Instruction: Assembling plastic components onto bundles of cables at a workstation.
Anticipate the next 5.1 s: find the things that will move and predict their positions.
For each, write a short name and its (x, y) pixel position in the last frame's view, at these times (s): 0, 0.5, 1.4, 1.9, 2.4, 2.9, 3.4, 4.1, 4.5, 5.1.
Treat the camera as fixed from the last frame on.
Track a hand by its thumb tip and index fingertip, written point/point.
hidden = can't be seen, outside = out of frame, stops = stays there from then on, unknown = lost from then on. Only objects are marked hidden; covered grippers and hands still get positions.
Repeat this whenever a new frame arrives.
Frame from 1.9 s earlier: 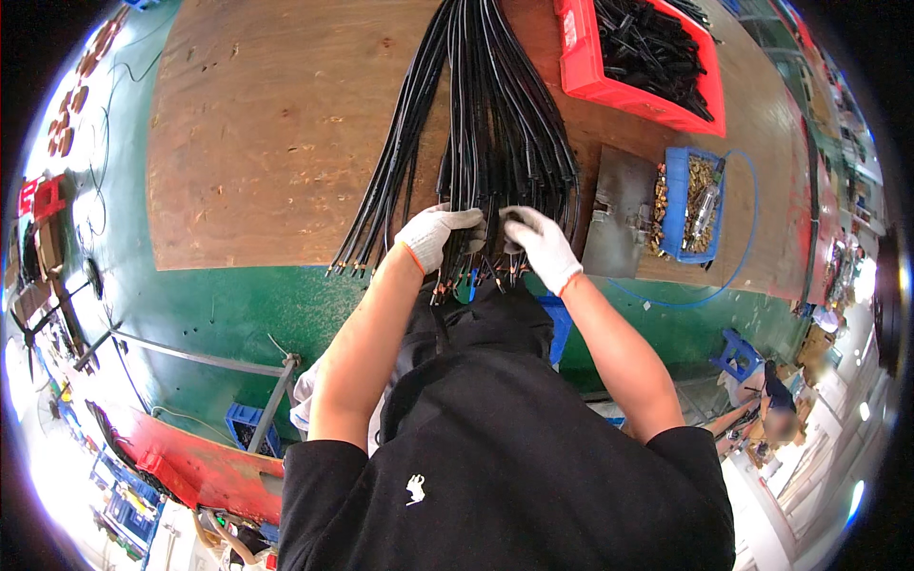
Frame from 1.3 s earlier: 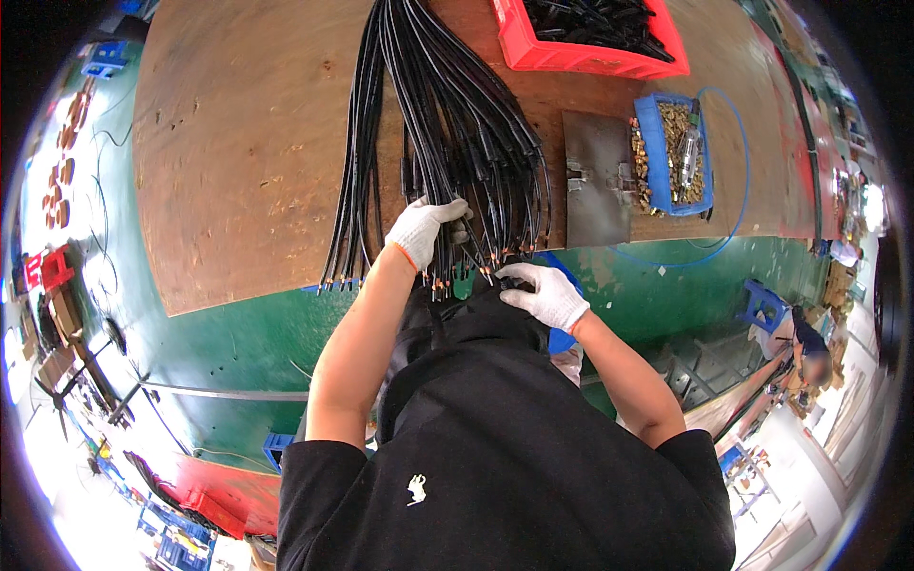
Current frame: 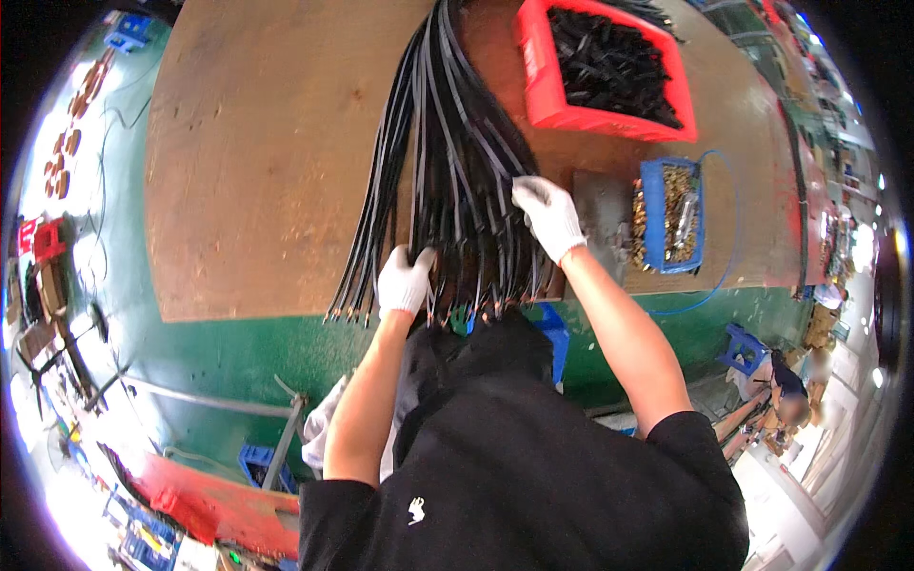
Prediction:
bundle of black cables: (454, 150) (447, 139) (432, 137) (437, 130) (437, 128) (433, 134) (437, 131) (471, 115) (466, 121) (461, 124)
first handful of black plastic sleeves: hidden hidden hidden hidden hidden (603, 73) (646, 70) (558, 197) (517, 255) (510, 249)
left hand: (431, 249)/(417, 254) (428, 257)/(413, 258) (421, 262)/(412, 263) (419, 263)/(408, 264) (421, 262)/(410, 263) (417, 264)/(405, 265) (421, 261)/(411, 262) (476, 227)/(479, 240) (468, 238)/(474, 233) (480, 230)/(481, 226)
right hand: (518, 193)/(516, 189) (614, 118)/(639, 96) (581, 69)/(538, 56) (615, 86)/(577, 65) (584, 54)/(611, 50) (602, 83)/(595, 56) (634, 66)/(635, 57) (559, 217)/(549, 200) (529, 275)/(495, 246) (502, 260)/(507, 233)

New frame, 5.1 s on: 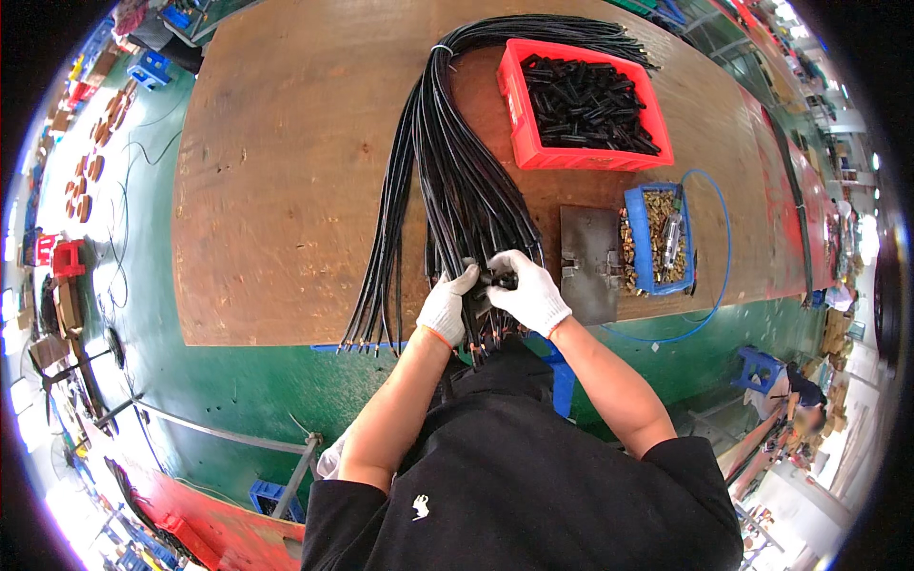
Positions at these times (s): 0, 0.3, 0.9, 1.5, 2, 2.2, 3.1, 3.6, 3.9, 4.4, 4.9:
first handful of black plastic sleeves: (500, 280) (498, 269) (500, 320) (526, 353) (503, 318) (491, 288) (478, 280) (510, 324) (522, 342) (529, 355) (512, 329)
left hand: (472, 265)/(474, 261) (471, 264)/(481, 263) (459, 288)/(458, 290) (474, 280)/(474, 286) (480, 285)/(479, 285) (457, 281)/(460, 289) (455, 283)/(461, 286) (464, 282)/(467, 284) (472, 280)/(471, 281) (474, 280)/(473, 281) (484, 287)/(482, 284)
right hand: (493, 290)/(496, 266) (485, 277)/(487, 261) (487, 329)/(486, 318) (517, 373)/(517, 352) (487, 331)/(490, 328) (471, 295)/(475, 294) (471, 276)/(466, 271) (498, 336)/(495, 321) (513, 354)/(511, 336) (523, 368)/(521, 350) (498, 334)/(497, 331)

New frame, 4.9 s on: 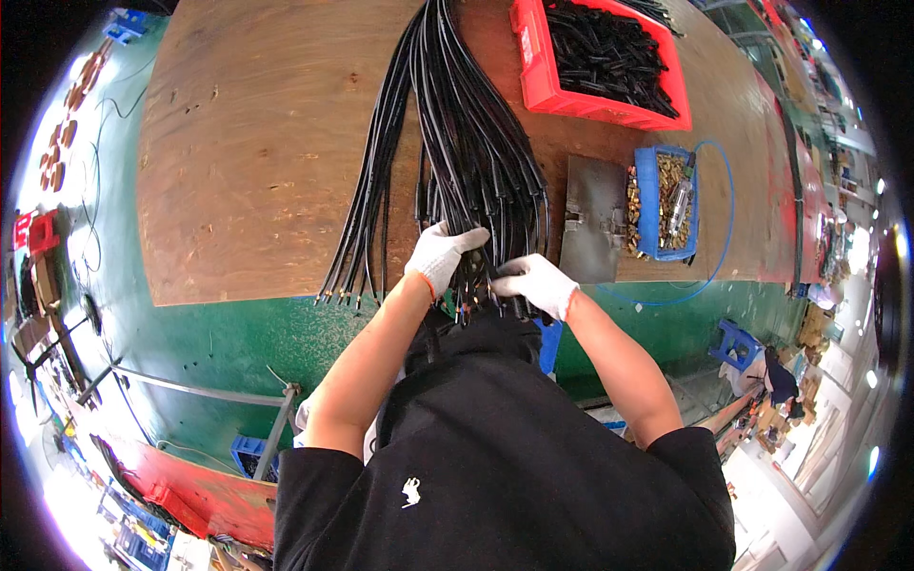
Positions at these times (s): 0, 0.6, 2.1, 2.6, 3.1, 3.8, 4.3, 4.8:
first handful of black plastic sleeves: (510, 283) (472, 206) (519, 304) (468, 222) (472, 218) (492, 284) (509, 313) (508, 309)
left hand: (482, 234)/(479, 231) (450, 223)/(452, 233) (469, 225)/(464, 227) (431, 225)/(433, 239) (447, 231)/(445, 233) (456, 236)/(457, 236) (472, 228)/(473, 229) (475, 228)/(477, 227)
right hand: (494, 288)/(492, 283) (452, 192)/(454, 196) (504, 315)/(501, 297) (446, 213)/(448, 217) (454, 198)/(458, 214) (481, 300)/(480, 284) (501, 329)/(502, 302) (499, 321)/(494, 310)

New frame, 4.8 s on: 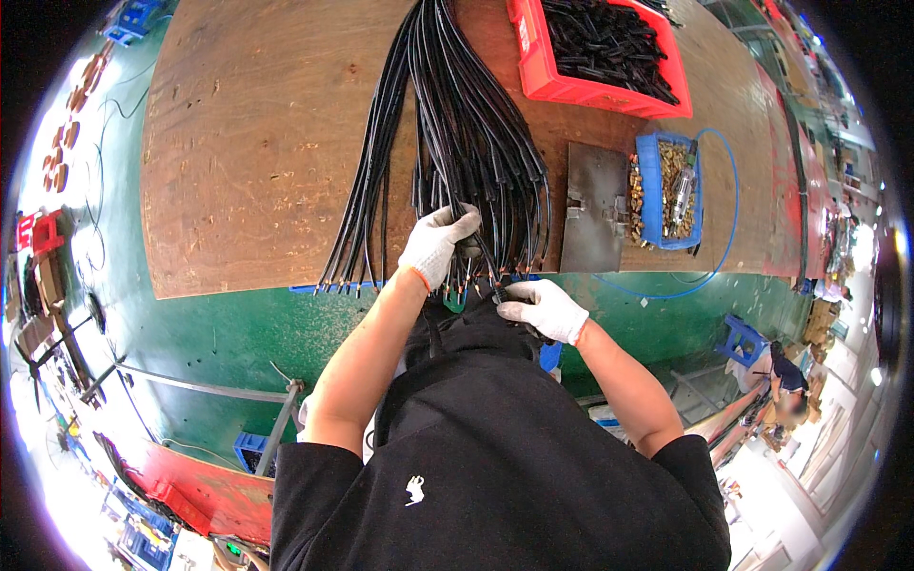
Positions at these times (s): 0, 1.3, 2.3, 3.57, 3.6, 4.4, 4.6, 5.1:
first handful of black plastic sleeves: (508, 297) (472, 212) (499, 231) (482, 216) (478, 211) (486, 272) (498, 261) (465, 274)
left hand: (474, 214)/(476, 214) (473, 246)/(475, 236) (481, 251)/(481, 244) (481, 247)/(488, 249) (482, 255)/(488, 255) (386, 229)/(365, 219) (385, 228)/(371, 225) (418, 228)/(424, 227)
right hand: (500, 309)/(495, 299) (461, 211)/(464, 185) (486, 242)/(486, 225) (467, 226)/(473, 208) (461, 220)/(470, 202) (484, 251)/(473, 237) (495, 253)/(490, 227) (463, 282)/(453, 270)

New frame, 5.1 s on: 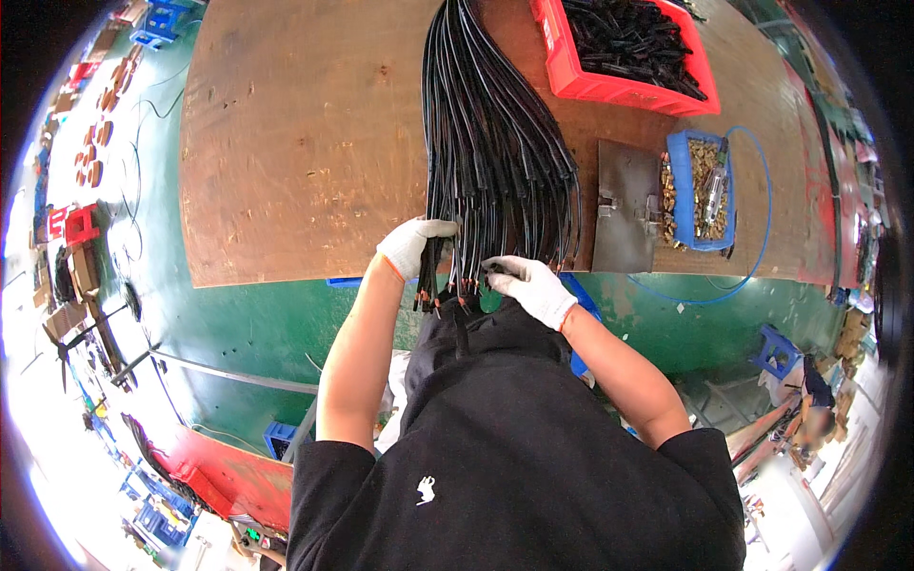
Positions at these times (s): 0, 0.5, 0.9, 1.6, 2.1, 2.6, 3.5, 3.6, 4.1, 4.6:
bundle of black cables: (486, 107) (489, 114) (488, 104) (484, 100) (469, 107) (463, 104) (445, 111) (451, 110) (460, 105) (467, 101)
first handful of black plastic sleeves: (498, 270) (502, 307) (497, 294) (458, 186) hidden hidden hidden hidden hidden hidden
second handful of black plastic sleeves: hidden hidden hidden hidden hidden hidden (617, 56) (627, 63) (665, 53) (666, 48)
left hand: (454, 224)/(460, 223) (461, 222)/(463, 223) (468, 223)/(467, 220) (430, 221)/(426, 223) (438, 233)/(436, 229) (433, 234)/(430, 226) (422, 236)/(420, 228) (423, 235)/(421, 227) (430, 236)/(430, 230) (435, 232)/(433, 227)
right hand: (496, 277)/(487, 266) (495, 323)/(490, 297) (487, 307)/(484, 289) (447, 193)/(463, 189) (538, 165)/(542, 161) (661, 60)/(681, 71) (623, 74)/(622, 59) (629, 78)/(625, 63) (654, 50)/(655, 38) (656, 45)/(661, 38)

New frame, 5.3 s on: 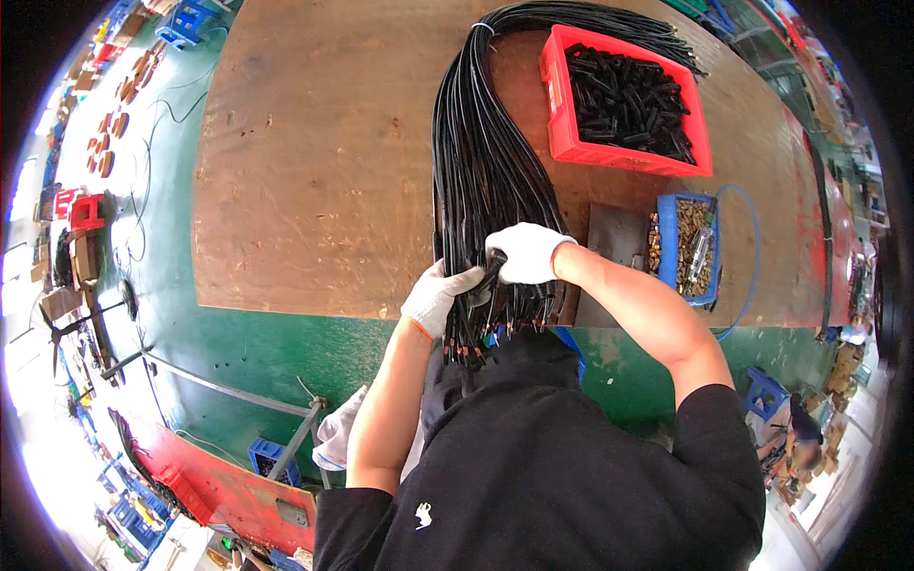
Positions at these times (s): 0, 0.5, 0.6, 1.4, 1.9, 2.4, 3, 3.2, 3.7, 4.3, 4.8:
bundle of black cables: (483, 150) (480, 150) (479, 149) (480, 152) (481, 152) (480, 151) (484, 166) (482, 169) (483, 178) (481, 166) (476, 166)
second handful of black plastic sleeves: (494, 271) (501, 273) (502, 269) (499, 279) (492, 287) (488, 292) (508, 327) (510, 342) (519, 370) (510, 358) (502, 354)
left hand: (475, 268)/(477, 264) (475, 275)/(476, 262) (476, 275)/(476, 260) (472, 279)/(475, 261) (462, 280)/(465, 268) (448, 280)/(455, 277) (457, 281)/(462, 281) (461, 278)/(464, 279) (463, 278)/(465, 276) (467, 283)/(466, 276) (460, 278)/(461, 276)
right hand: (506, 274)/(499, 260) (494, 283)/(482, 269) (489, 273)/(479, 255) (481, 268)/(480, 262) (465, 271)/(462, 271) (468, 271)/(464, 271) (487, 316)/(483, 315) (493, 337)/(486, 331) (497, 370)/(490, 359) (486, 357)/(481, 349) (477, 352)/(474, 350)

